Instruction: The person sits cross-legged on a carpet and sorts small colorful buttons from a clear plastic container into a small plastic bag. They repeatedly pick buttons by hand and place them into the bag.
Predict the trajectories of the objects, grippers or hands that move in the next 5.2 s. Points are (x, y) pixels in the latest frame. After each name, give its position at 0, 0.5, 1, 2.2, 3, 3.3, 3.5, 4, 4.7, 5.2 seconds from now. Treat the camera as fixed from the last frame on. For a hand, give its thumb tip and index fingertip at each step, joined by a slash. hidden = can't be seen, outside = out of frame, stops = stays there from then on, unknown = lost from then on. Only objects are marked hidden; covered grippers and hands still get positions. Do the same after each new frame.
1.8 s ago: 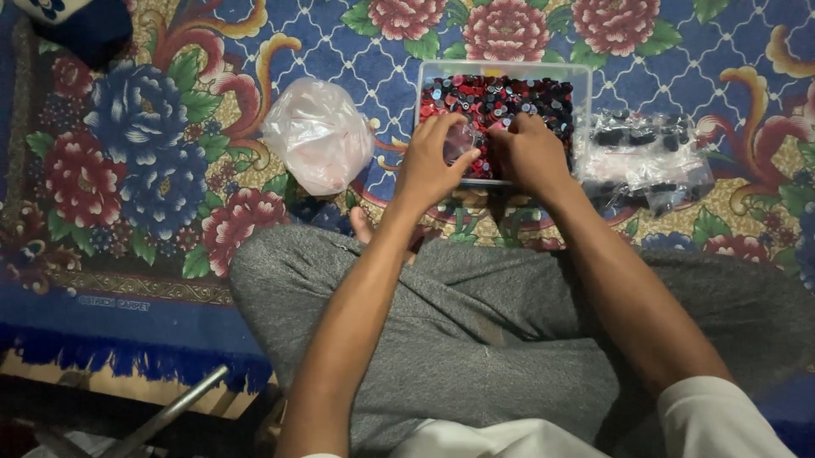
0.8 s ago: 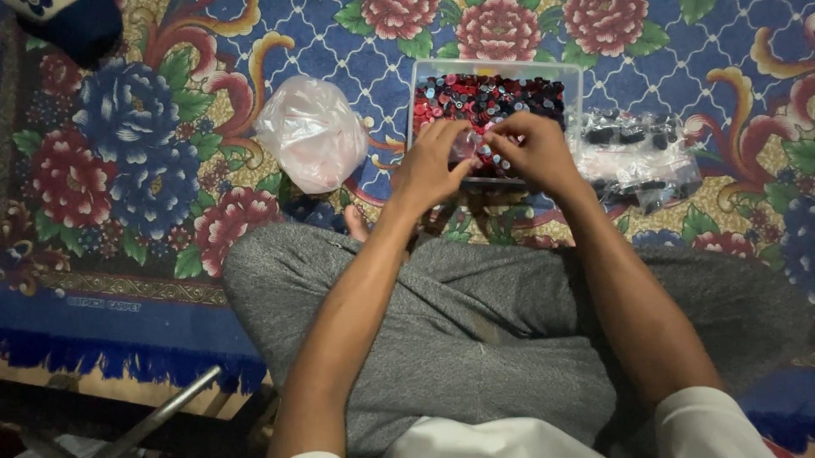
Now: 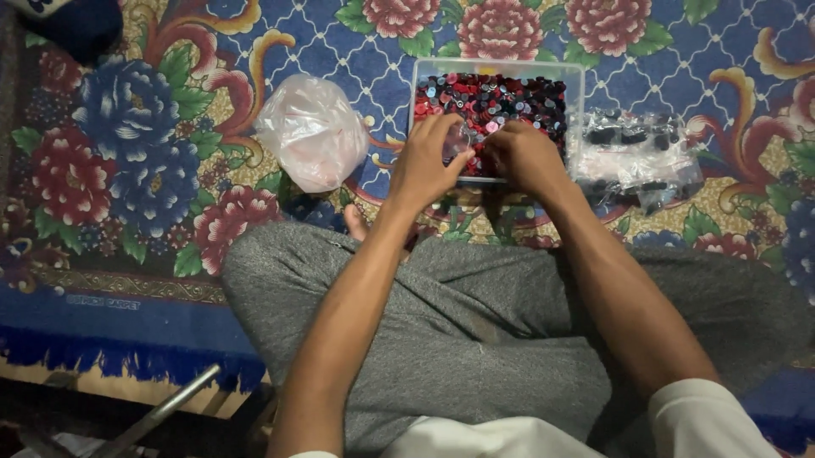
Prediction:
right hand: (489, 155)/(486, 147) (480, 152)/(479, 146) (496, 153)/(485, 133) (492, 144)/(487, 132) (491, 140)/(490, 136) (510, 166)/(508, 160) (504, 163)/(505, 151) (491, 156)/(484, 146) (480, 154)/(477, 146) (488, 162)/(476, 145)

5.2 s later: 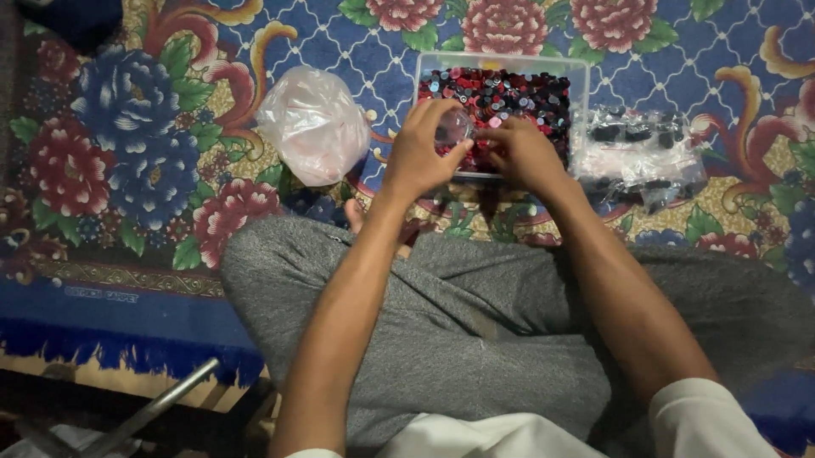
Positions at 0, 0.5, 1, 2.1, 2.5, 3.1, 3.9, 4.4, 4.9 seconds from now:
small clear plastic bag: (453, 127) (456, 130) (467, 142) (455, 132) (461, 135) (462, 138) (457, 135) (466, 144) (455, 132)
left hand: (468, 147)/(463, 109) (469, 149)/(462, 111) (474, 163)/(479, 123) (472, 149)/(462, 111) (474, 156)/(468, 116) (470, 160)/(470, 118) (473, 153)/(464, 114) (470, 165)/(476, 124) (469, 150)/(463, 112)
right hand: (492, 158)/(480, 141) (485, 161)/(480, 154) (489, 149)/(485, 141) (483, 164)/(482, 155) (501, 141)/(496, 134) (484, 131)/(482, 133) (487, 153)/(483, 145) (486, 153)/(484, 145) (481, 169)/(480, 164)

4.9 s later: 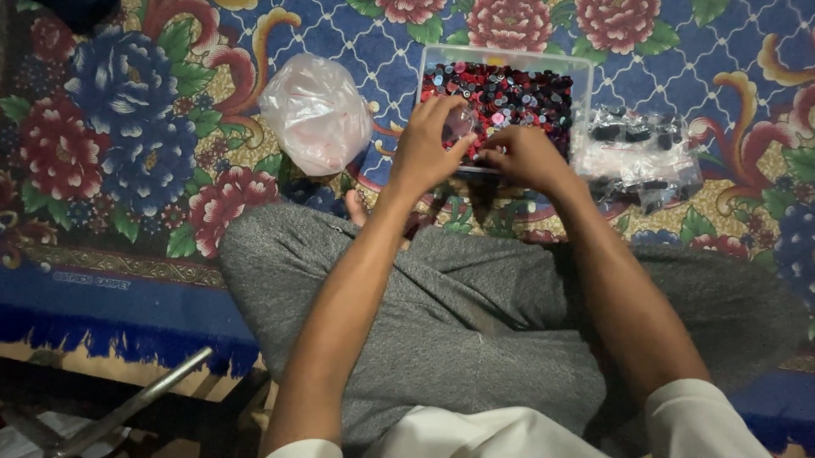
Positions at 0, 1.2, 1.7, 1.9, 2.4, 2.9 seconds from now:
small clear plastic bag: (458, 125) (461, 127) (474, 136) (478, 138) (506, 129) (648, 123)
left hand: (471, 143)/(466, 105) (474, 144)/(467, 107) (479, 156)/(485, 118) (483, 158)/(490, 120) (484, 145)/(481, 110) (468, 128)/(474, 106)
right hand: (482, 164)/(481, 158) (472, 170)/(467, 163) (494, 140)/(495, 136) (490, 140)/(486, 142) (525, 131)/(520, 119) (669, 117)/(661, 104)

